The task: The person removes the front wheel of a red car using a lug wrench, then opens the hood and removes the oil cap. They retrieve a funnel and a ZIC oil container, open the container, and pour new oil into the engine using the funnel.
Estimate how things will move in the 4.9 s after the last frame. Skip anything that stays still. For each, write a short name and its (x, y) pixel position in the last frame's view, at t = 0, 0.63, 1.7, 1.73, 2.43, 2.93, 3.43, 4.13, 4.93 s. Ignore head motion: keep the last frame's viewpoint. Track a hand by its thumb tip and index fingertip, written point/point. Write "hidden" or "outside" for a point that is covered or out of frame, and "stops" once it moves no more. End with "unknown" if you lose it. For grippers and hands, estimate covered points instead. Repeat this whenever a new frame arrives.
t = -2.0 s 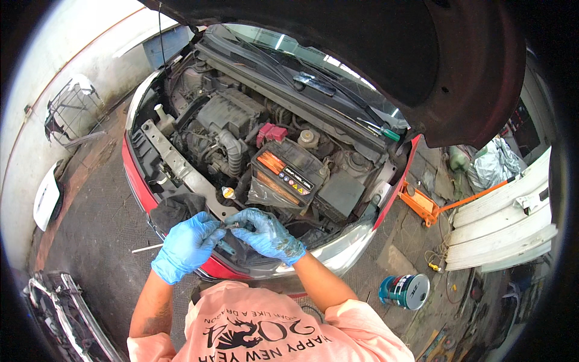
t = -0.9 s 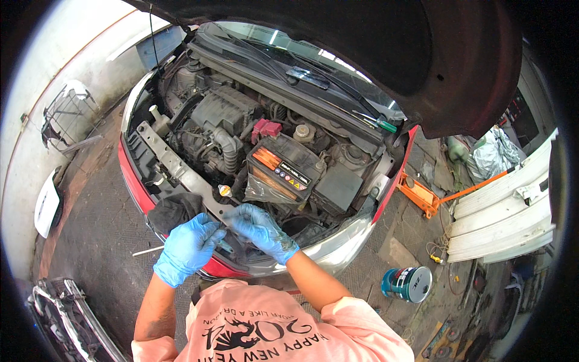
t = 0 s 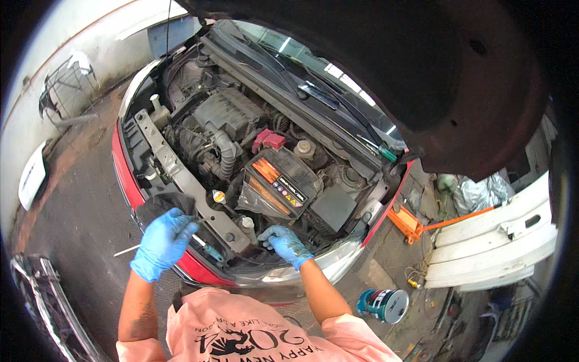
slim silver socket tool: (131, 249) (156, 197) (181, 177) (182, 177) (177, 178) (183, 183) (185, 148) (336, 126) (376, 159)
left hand: (194, 228)/(190, 224) (153, 202)/(154, 201) (181, 178)/(184, 179) (182, 179)/(185, 180) (176, 179)/(180, 180) (184, 185)/(186, 186) (187, 147)/(192, 146) (178, 195)/(172, 183) (179, 198)/(172, 188)
right hand: (266, 235)/(261, 235) (290, 123)/(288, 122) (205, 208)/(208, 191) (208, 207)/(210, 192) (289, 96)/(291, 87) (291, 99)/(298, 93) (204, 173)/(202, 156) (344, 133)/(343, 129) (383, 168)/(382, 158)

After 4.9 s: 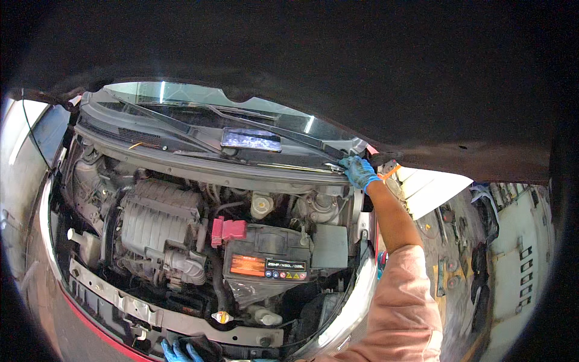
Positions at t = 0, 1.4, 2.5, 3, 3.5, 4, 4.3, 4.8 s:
green-handled screwdriver: (345, 163) (345, 166) (412, 310) outside (392, 350) (402, 326) (407, 306) (402, 280)
slim silver socket tool: (335, 167) (337, 170) (394, 294) (404, 355) (388, 333) (400, 309) (404, 289) (398, 269)
left hand: (190, 345)/(175, 341) (189, 345)/(179, 343) (189, 345)/(175, 338) (198, 349)/(184, 339) (282, 349)/(270, 336) (333, 326)/(322, 320) (360, 294)/(351, 290) outside
right hand: (347, 173)/(341, 163) (346, 171)/(347, 171) (403, 301)/(396, 307) (406, 359)/(402, 358) (393, 333)/(386, 337) (403, 310)/(398, 312) (407, 290)/(403, 293) (400, 268)/(399, 270)

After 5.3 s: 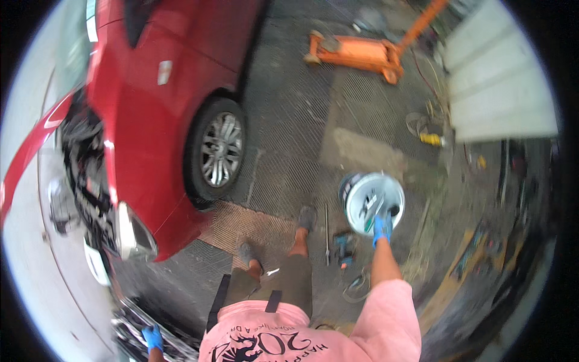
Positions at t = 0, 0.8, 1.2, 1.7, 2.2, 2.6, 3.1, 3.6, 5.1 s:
black cloth rag: (93, 223) (93, 223) (93, 223) (93, 223) (93, 223) (96, 220) (93, 235) (124, 270) (96, 249)
teal-handled ratchet wrench: (104, 233) (104, 233) (104, 233) (104, 233) (104, 233) (109, 229) (114, 261) (274, 309) hidden
left hand: (150, 320)/(149, 322) (228, 327)/(233, 329) (218, 322)/(223, 322) (225, 313)/(229, 312) (119, 260)/(116, 262) (104, 224)/(96, 219) (95, 240)/(94, 236) (111, 270)/(108, 267) (117, 305)/(114, 302)
right hand: (378, 216)/(385, 212) (281, 207)/(287, 201) (142, 167)/(135, 144) (110, 109)/(102, 93) (90, 177)/(80, 169) (118, 237)/(114, 227) (122, 274)/(126, 258) (266, 301)/(263, 303) (87, 243)/(89, 234)

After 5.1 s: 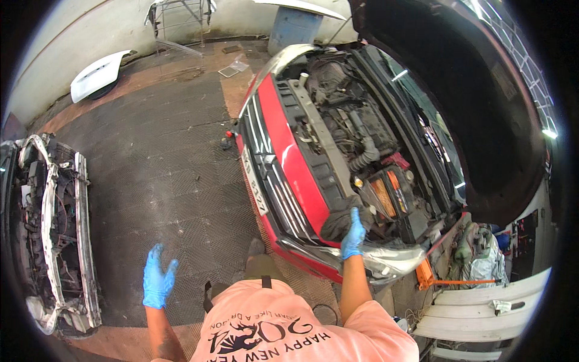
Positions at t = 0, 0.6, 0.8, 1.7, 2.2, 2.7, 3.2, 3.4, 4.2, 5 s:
black cloth rag: (342, 222) (329, 183) (329, 178) (322, 192) (322, 188) (321, 190) (321, 190) (321, 192) (324, 188) (320, 191)
black engine oil cap: hidden hidden hidden (333, 103) (328, 105) (332, 98) (327, 105) (337, 100) (336, 100) (391, 85)
left hand: (176, 264)/(162, 247) (190, 175)/(184, 182) (249, 119)/(238, 123) (336, 104)/(330, 100) (332, 100)/(323, 103) (331, 101)/(327, 96) (329, 99)/(325, 103) (340, 101)/(334, 97) (339, 103)/(334, 99) (392, 87)/(388, 86)
right hand: (356, 209)/(355, 203) (320, 179)/(327, 177) (318, 176)/(328, 175) (314, 185)/(318, 192) (314, 179)/(319, 187) (312, 181)/(319, 189) (312, 181)/(319, 188) (312, 183)/(318, 191) (317, 181)/(320, 188) (311, 182)/(318, 190)

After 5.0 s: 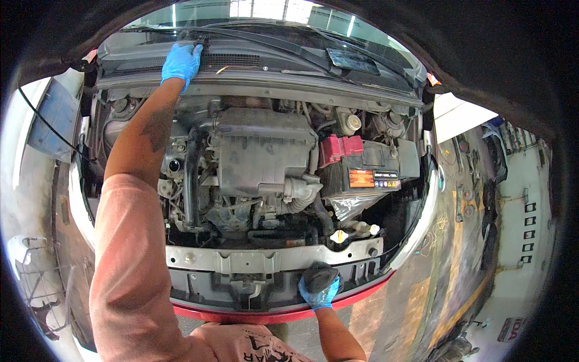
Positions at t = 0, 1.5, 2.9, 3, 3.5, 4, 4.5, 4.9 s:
left hand: (199, 45)/(189, 48) (389, 305)/(384, 297) (401, 149)/(399, 153) (401, 142)/(399, 146) (397, 73)/(394, 76) (372, 43)/(372, 46) (362, 8)/(360, 11) (345, 1)/(343, 3)
right hand: (302, 280)/(312, 271) (394, 339)/(393, 337) (448, 159)/(446, 161) (447, 157)/(445, 159) (432, 98)/(430, 101) (409, 59)/(408, 62) (402, 60)/(400, 61) (379, 14)/(378, 16)

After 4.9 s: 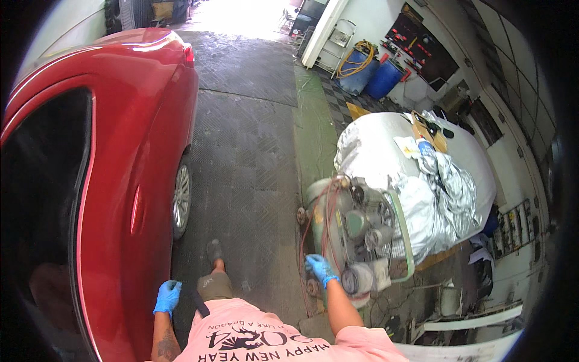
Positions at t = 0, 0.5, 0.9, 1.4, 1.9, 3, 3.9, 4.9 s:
left hand: (181, 284)/(180, 284) (210, 138)/(208, 142) (208, 109)/(207, 114) (230, 61)/(229, 65) (223, 68)/(225, 68) (239, 38)/(239, 40) (246, 21)/(246, 20) (281, 23)/(281, 23)
right hand: (307, 259)/(305, 258) (306, 227)/(303, 232) (298, 122)/(298, 126) (293, 100)/(292, 105) (290, 65)/(290, 69) (285, 34)/(284, 36) (283, 31)/(282, 32) (294, 31)/(293, 33)

